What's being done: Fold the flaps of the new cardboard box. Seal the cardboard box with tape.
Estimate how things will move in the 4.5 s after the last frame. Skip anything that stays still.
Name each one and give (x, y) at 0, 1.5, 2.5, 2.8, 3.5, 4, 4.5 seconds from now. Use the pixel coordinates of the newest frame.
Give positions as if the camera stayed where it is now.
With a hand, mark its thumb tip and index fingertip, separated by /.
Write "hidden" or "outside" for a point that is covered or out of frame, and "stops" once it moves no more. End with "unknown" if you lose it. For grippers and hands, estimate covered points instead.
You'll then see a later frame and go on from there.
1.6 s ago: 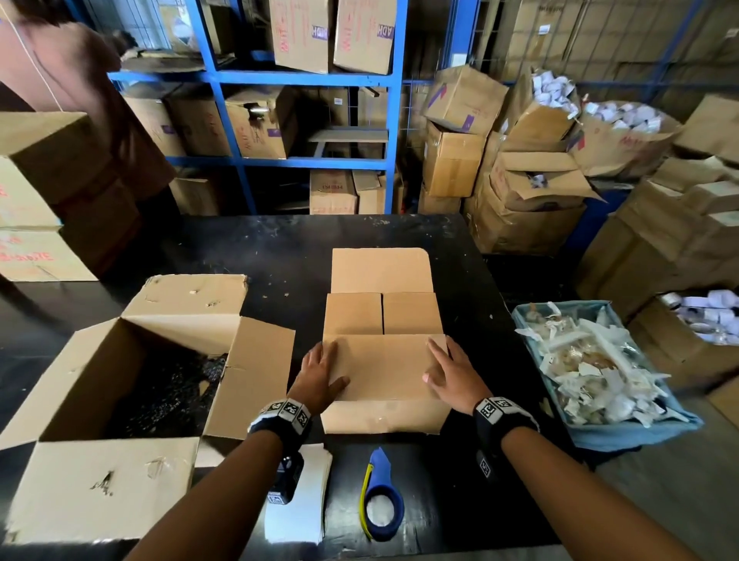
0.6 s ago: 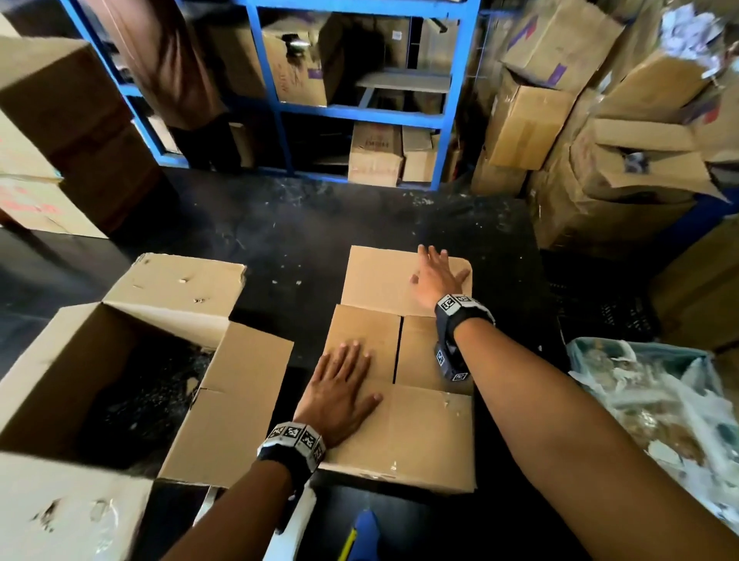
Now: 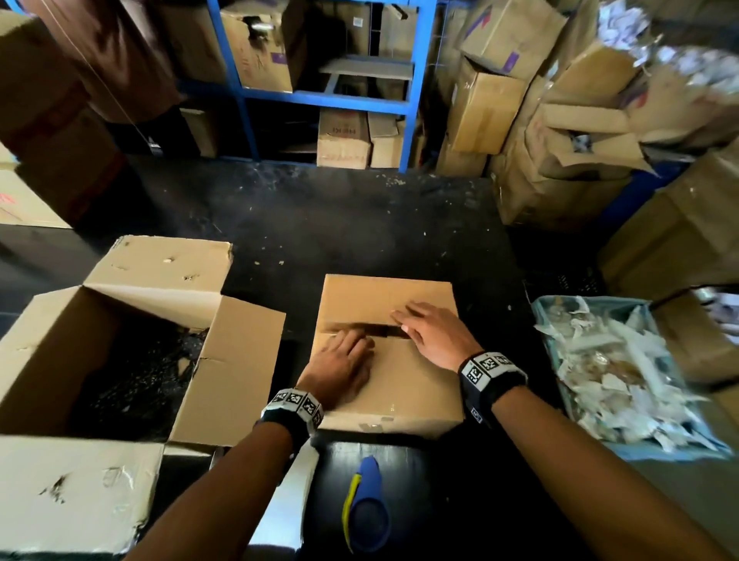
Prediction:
blue and yellow tape dispenser: (366, 507) (372, 489) (399, 334) (373, 300) (368, 304) (362, 297) (359, 302)
left hand: (369, 365)/(370, 342) (368, 355)/(352, 320) (366, 353)/(352, 316) (353, 344)/(347, 321) (322, 295)/(334, 306) (314, 296)/(325, 298) (311, 306)/(319, 308)
right hand: (409, 327)/(394, 309) (338, 521)/(361, 512) (382, 347)/(394, 312) (367, 308)/(371, 278) (359, 311)/(356, 282) (349, 305)/(350, 270) (353, 329)/(349, 277)

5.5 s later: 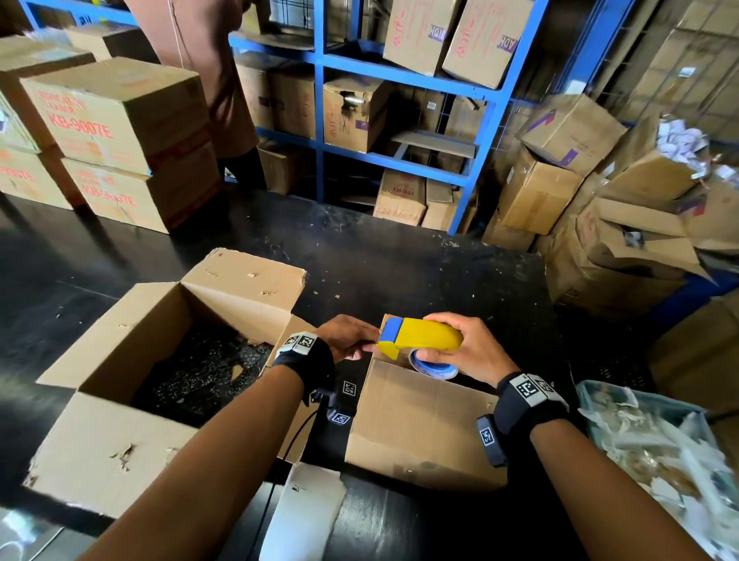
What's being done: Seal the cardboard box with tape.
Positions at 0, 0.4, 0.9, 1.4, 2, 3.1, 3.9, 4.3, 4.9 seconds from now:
small new cardboard box: (425, 405) (425, 405) (425, 405) (425, 405) (425, 405) (435, 401) (433, 403) (436, 405) (444, 410)
blue and yellow tape dispenser: (421, 344) (450, 348) (433, 362) (445, 369) (448, 374) (447, 375) (446, 375) (446, 375) (460, 379)
left hand: (378, 333)/(382, 340) (344, 318)/(345, 326) (339, 334)/(338, 343) (354, 344)/(354, 351) (359, 351)/(357, 354) (372, 360)/(375, 382) (377, 368)/(375, 369) (401, 385)/(400, 358) (415, 395)/(405, 363)
right hand: (419, 353)/(424, 320) (448, 356)/(451, 324) (431, 372)/(431, 342) (440, 379)/(443, 359) (445, 385)/(448, 357) (441, 383)/(446, 354) (442, 386)/(447, 355) (441, 386)/(445, 360) (456, 389)/(468, 380)

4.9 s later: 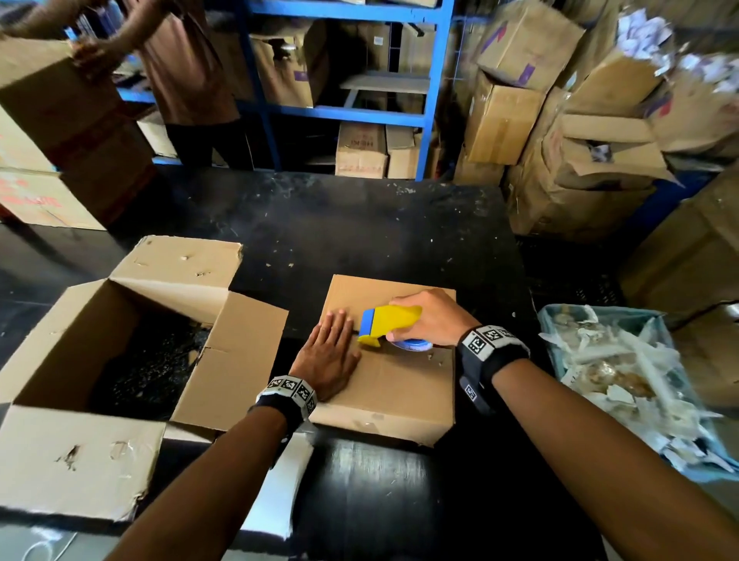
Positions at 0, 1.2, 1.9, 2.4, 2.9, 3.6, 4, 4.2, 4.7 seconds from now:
small new cardboard box: (387, 359) (392, 365) (397, 364) stops
blue and yellow tape dispenser: (393, 326) (424, 341) (427, 341) (436, 341) (467, 350) (497, 364) (490, 363) (485, 362) (539, 376)
left hand: (358, 349)/(348, 320) (365, 354)/(359, 320) (390, 357)/(386, 327) (390, 356)/(387, 324) (393, 362)/(392, 327) (394, 363)/(393, 328) (426, 370)/(417, 336) (444, 380)/(437, 347) (445, 381)/(439, 345)
right hand: (389, 336)/(402, 326) (421, 353)/(421, 334) (439, 362)/(424, 319) (451, 360)/(438, 315) (484, 369)/(472, 326) (517, 387)/(496, 342) (491, 363)/(493, 347) (483, 363)/(476, 342) (528, 378)/(524, 350)

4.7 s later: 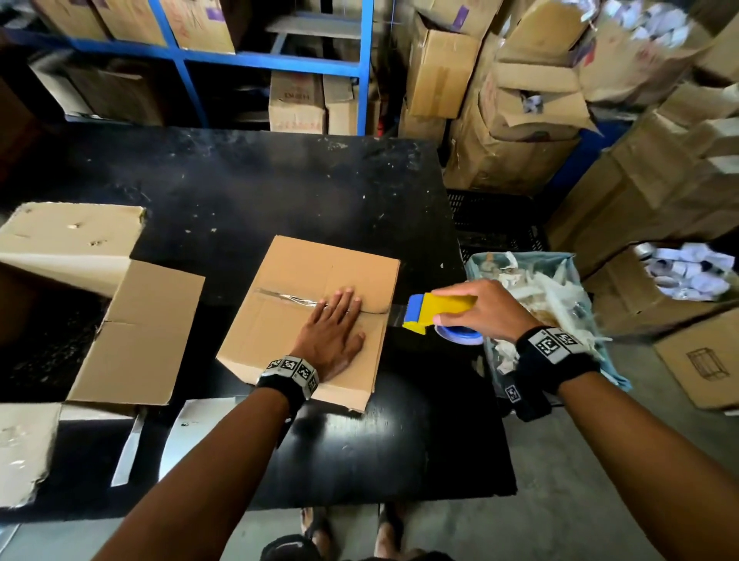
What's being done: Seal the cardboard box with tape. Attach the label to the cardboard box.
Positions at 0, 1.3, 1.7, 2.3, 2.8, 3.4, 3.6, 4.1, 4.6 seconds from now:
small new cardboard box: (315, 320) (317, 320) (319, 317) (321, 325) (316, 331) (317, 328) (318, 324) (309, 309) (306, 302)
blue and yellow tape dispenser: (442, 317) (400, 356) (424, 323) (419, 342) (397, 428) (393, 442) stops
left hand: (361, 331)/(358, 298) (370, 332)/(363, 295) (394, 313)/(381, 279) (372, 310)/(348, 267) (279, 355)/(249, 320) (291, 346)/(252, 319) (304, 345)/(267, 324) (332, 345)/(276, 309) (258, 312)/(240, 287)
right hand: (432, 320)/(431, 295) (391, 353)/(397, 337) (428, 324)/(416, 312) (429, 353)/(430, 347) (394, 457)/(399, 440) (397, 357)/(410, 348) (373, 305)/(383, 277) (352, 271)/(358, 247) (361, 307)/(380, 289)

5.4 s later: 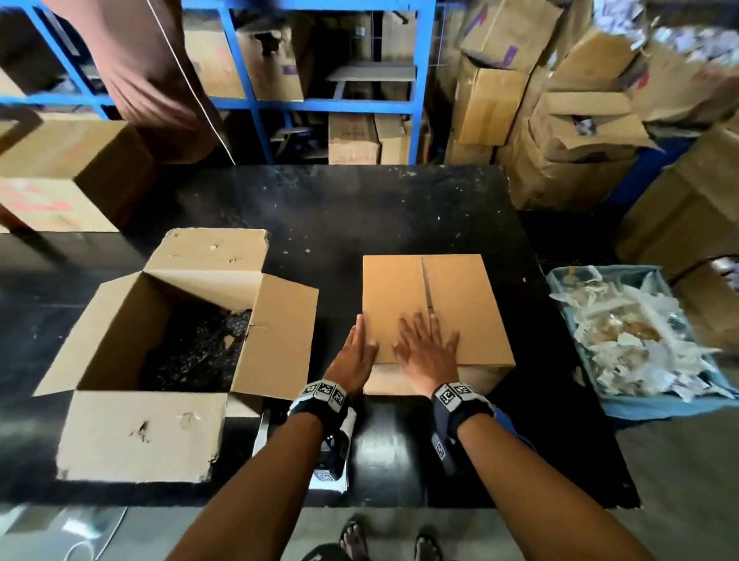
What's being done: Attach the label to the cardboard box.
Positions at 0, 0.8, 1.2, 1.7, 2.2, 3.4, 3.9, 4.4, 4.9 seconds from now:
white shipping label: (318, 463) (318, 463) (328, 450) (347, 411) (396, 285) (404, 272) (404, 272) (403, 277) (362, 289)
left hand: (375, 341)/(358, 315) (304, 449)/(286, 433) (317, 456)/(304, 445) (334, 408)/(321, 408) (359, 302)/(362, 304) (352, 290)/(361, 289) (354, 288)/(361, 291) (357, 285)/(366, 287) (368, 259)/(377, 264)
right hand: (395, 340)/(402, 315) (396, 339)/(399, 316) (396, 339)/(399, 316) (386, 327)/(396, 332) (415, 266)/(415, 260) (424, 253)/(424, 245) (423, 253)/(423, 244) (421, 259)/(421, 251) (386, 258)/(384, 256)

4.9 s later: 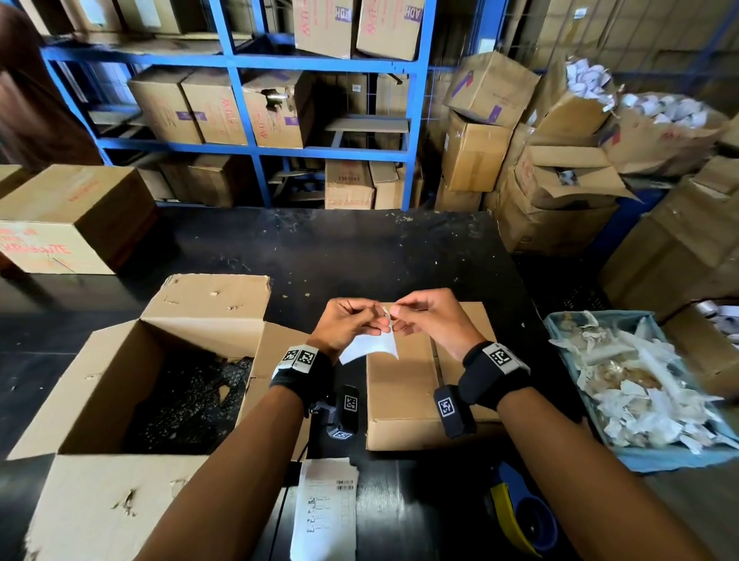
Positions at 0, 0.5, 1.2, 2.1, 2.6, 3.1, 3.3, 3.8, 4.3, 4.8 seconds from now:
white shipping label: (372, 344) (357, 332) (410, 336) (455, 320) (437, 324) (425, 324) (411, 337) (412, 323) (408, 295) (406, 339)
white label backing paper: hidden hidden (352, 341) (346, 398) (345, 434) (341, 432) (341, 432) (341, 432) (341, 432) hidden
left hand: (376, 311)/(385, 317) (387, 318)/(393, 322) (320, 331)/(327, 331) (337, 402)/(337, 409) (342, 415)/(333, 417) (398, 300)/(396, 317) (411, 290)/(401, 309) (402, 298)/(395, 300) (385, 293)/(384, 294) (383, 332)/(380, 334)
right hand: (394, 311)/(392, 308) (395, 317)/(390, 319) (446, 327)/(441, 332) (483, 297)/(481, 305) (465, 302)/(460, 312) (447, 315)/(448, 322) (433, 326)/(431, 328) (413, 330)/(416, 308) (427, 310)/(425, 307) (430, 336)/(431, 334)

